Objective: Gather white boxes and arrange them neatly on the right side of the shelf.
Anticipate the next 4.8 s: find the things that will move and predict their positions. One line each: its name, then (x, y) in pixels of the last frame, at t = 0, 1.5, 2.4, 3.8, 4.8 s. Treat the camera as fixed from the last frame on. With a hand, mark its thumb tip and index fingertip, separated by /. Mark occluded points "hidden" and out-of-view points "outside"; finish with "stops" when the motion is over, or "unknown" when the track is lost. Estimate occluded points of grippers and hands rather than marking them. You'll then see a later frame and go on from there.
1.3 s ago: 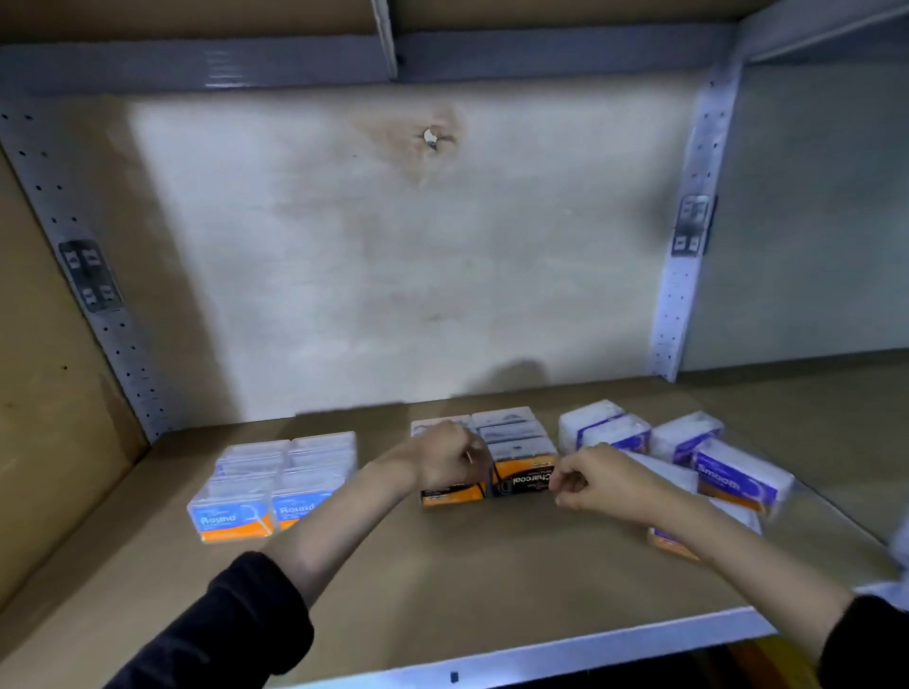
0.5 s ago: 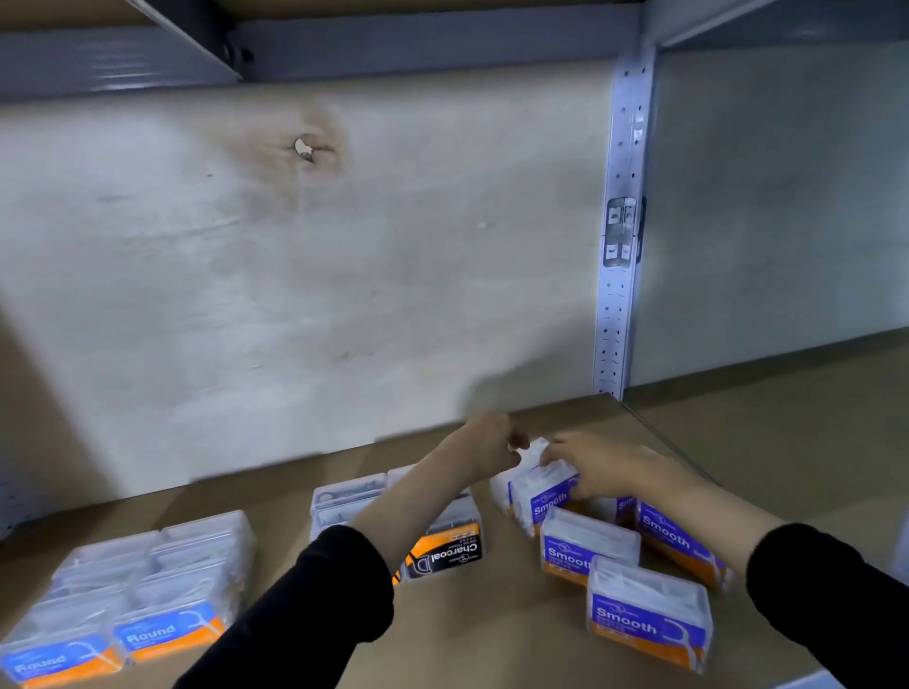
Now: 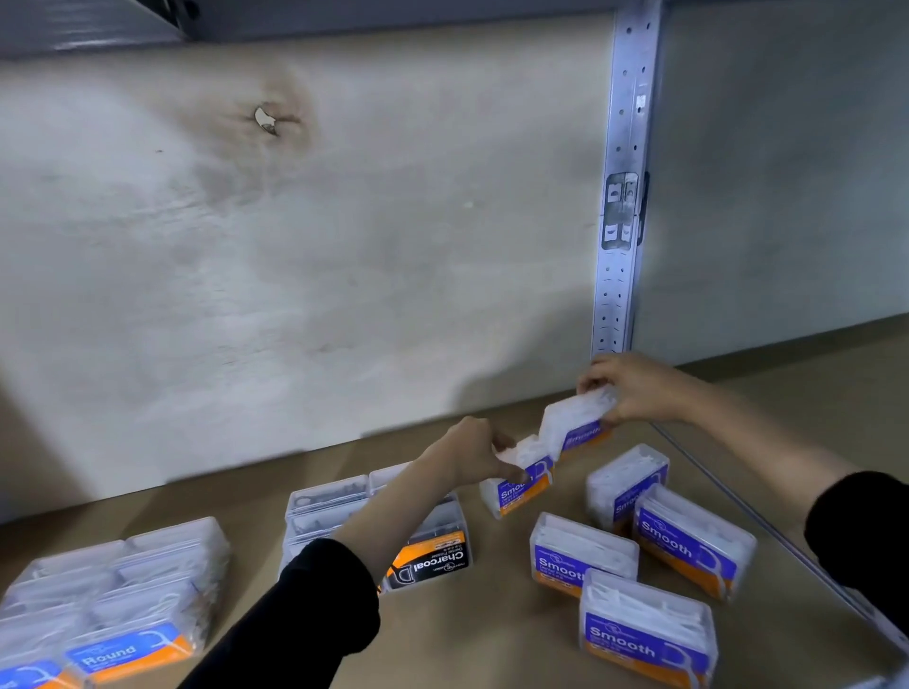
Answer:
white Smooth floss box: (518, 477) (523, 457) (531, 456) (511, 451) (511, 451)
white Smooth floss box: (578, 422) (584, 444) (580, 446) (583, 436) (583, 436)
white Smooth floss box: (626, 483) (614, 483) (604, 480) (596, 460) (596, 460)
white Smooth floss box: (692, 540) (692, 540) (692, 540) (664, 523) (623, 508)
white Smooth floss box: (582, 555) (541, 512) (533, 504) (527, 475) (527, 475)
white Smooth floss box: (646, 631) (646, 631) (646, 631) (565, 544) (557, 532)
left hand: (521, 472)/(512, 444) (531, 505)/(529, 471) (536, 511)/(517, 441) (552, 543)/(550, 495) (551, 526)/(540, 473)
right hand: (597, 420)/(574, 393) (628, 471)/(601, 440) (615, 483)/(580, 420) (677, 515)/(638, 472) (623, 502)/(607, 467)

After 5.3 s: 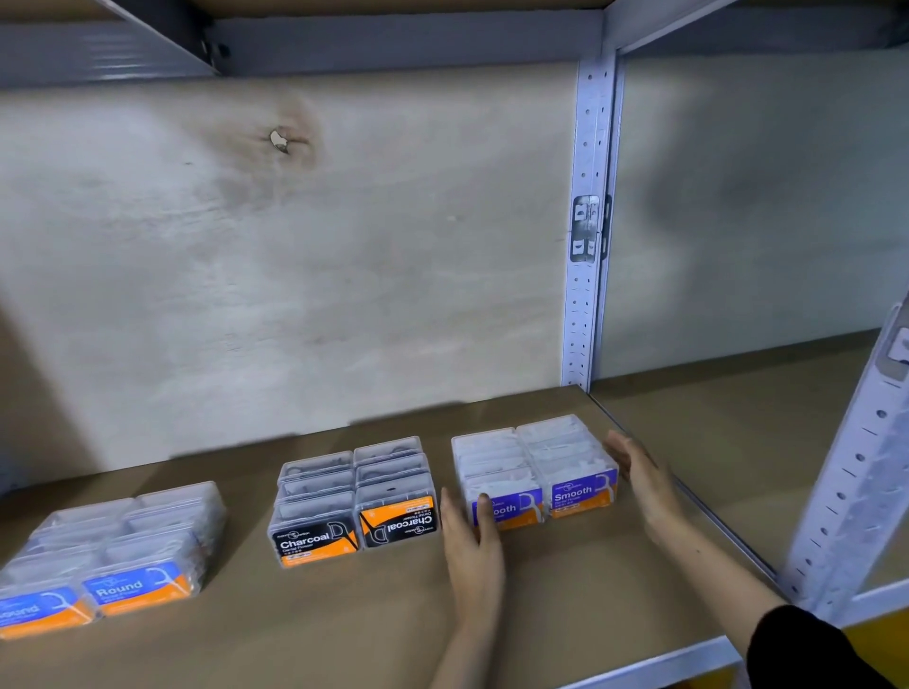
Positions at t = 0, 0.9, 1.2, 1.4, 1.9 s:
left hand: (484, 497)/(446, 480) (469, 465)/(451, 451) (468, 456)/(450, 442) stops
right hand: (619, 439)/(605, 436) (597, 434)/(577, 437) (594, 426)/(571, 429) stops

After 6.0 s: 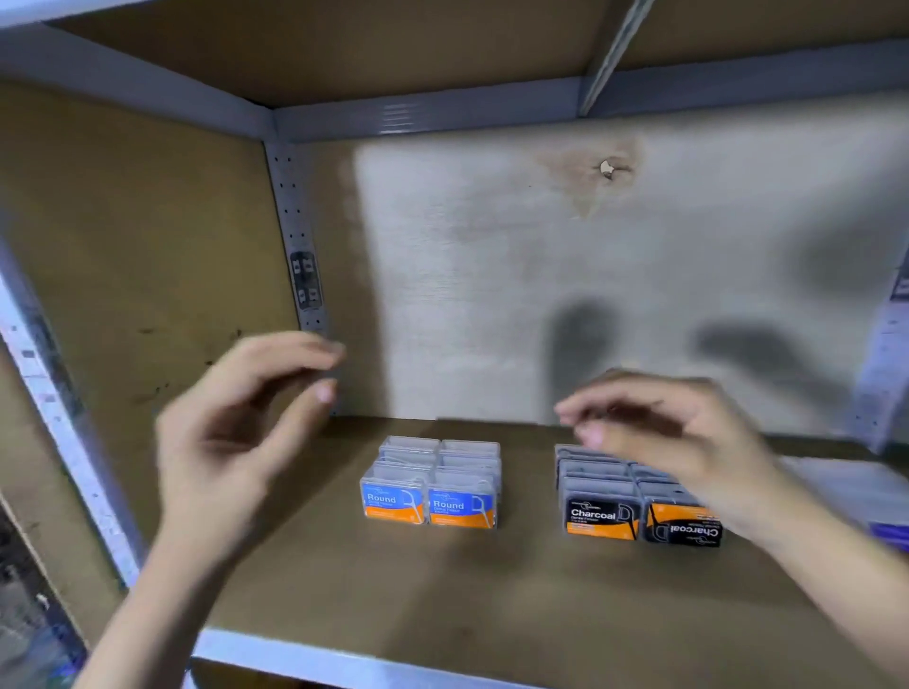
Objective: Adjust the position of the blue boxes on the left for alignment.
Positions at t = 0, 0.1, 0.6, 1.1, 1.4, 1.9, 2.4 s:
left hand: (334, 375)/(336, 370) (375, 414)/(380, 408) (389, 488)/(401, 466) stops
right hand: (563, 469)/(554, 437) (502, 480)/(494, 469) (470, 491)/(458, 471) (480, 488)/(462, 471) stops

